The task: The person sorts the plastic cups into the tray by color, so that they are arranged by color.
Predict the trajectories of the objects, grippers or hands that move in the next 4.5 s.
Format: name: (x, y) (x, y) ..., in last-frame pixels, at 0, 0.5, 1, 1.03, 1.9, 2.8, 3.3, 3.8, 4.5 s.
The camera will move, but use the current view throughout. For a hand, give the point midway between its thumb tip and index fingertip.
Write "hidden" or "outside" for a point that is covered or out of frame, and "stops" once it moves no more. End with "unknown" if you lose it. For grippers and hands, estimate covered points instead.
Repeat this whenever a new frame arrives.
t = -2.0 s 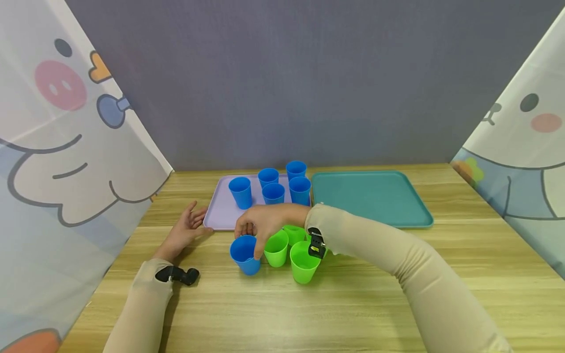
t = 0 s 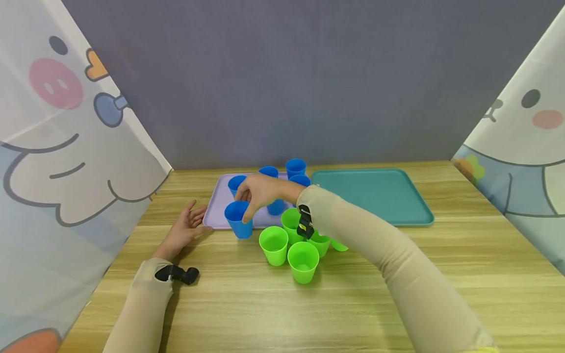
blue plastic cup: (239, 219) (244, 208) stops
green plastic cup: (340, 245) (340, 245) (340, 245) (340, 245) (340, 245) (340, 245) (340, 245) (349, 232) (356, 202)
left hand: (195, 215) (195, 216) (195, 215) (195, 215) (186, 206) (283, 181) (342, 208) (350, 225) (354, 198)
right hand: (235, 214) (239, 203) (239, 204) (239, 203) (266, 171) (427, 199) (429, 212) stops

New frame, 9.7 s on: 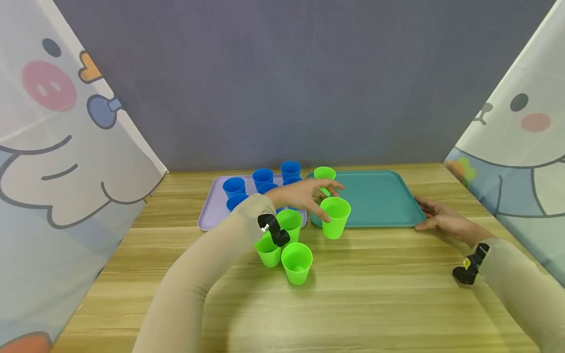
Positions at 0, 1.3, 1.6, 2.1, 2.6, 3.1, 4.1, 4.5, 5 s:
green plastic cup: (335, 217) (347, 188) (347, 188) (348, 185) (353, 186) stops
left hand: (340, 206) (352, 176) (351, 179) (352, 177) (357, 178) (358, 178) (349, 175) (343, 174) (316, 179)

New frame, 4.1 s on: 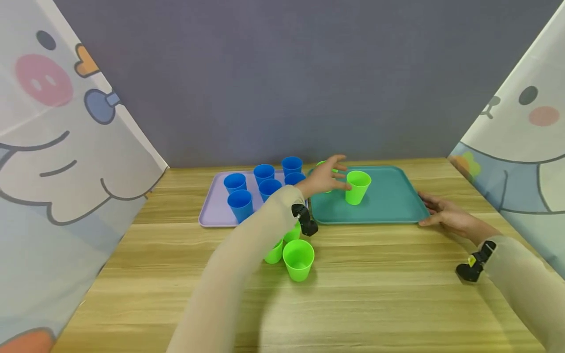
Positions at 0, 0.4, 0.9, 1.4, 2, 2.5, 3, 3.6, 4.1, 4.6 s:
green plastic cup: (293, 231) (293, 231) (293, 231) (293, 231) (293, 231) (291, 223) (303, 217) (314, 204) (323, 192) (326, 191)
left hand: (352, 171) (346, 170) (319, 175) (294, 195) (293, 213) (293, 213) (305, 203) (316, 190) (326, 179) (330, 178)

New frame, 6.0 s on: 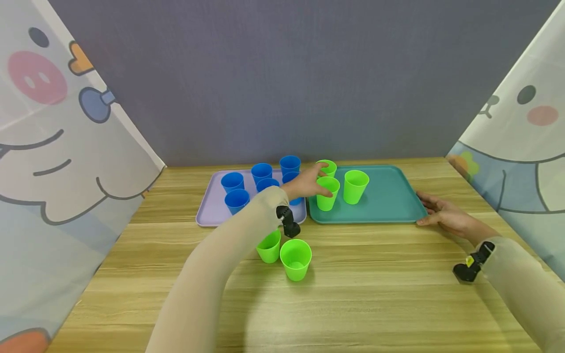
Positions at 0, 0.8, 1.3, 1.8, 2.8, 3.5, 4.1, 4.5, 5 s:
green plastic cup: (296, 260) (296, 260) (296, 260) (296, 260) (297, 260) (324, 259) (350, 245) (369, 231) (379, 211)
left hand: (332, 179) (321, 174) (307, 188) (301, 229) (298, 262) (327, 262) (358, 247) (379, 229) (389, 208)

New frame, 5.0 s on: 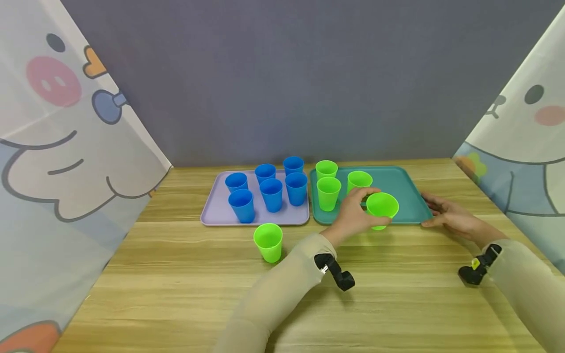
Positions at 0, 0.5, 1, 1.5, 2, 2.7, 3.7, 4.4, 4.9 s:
green plastic cup: (381, 211) (390, 203) stops
left hand: (392, 207) (401, 197) (405, 197) (405, 193) (402, 191) (407, 192) (288, 194) (262, 235) (264, 240)

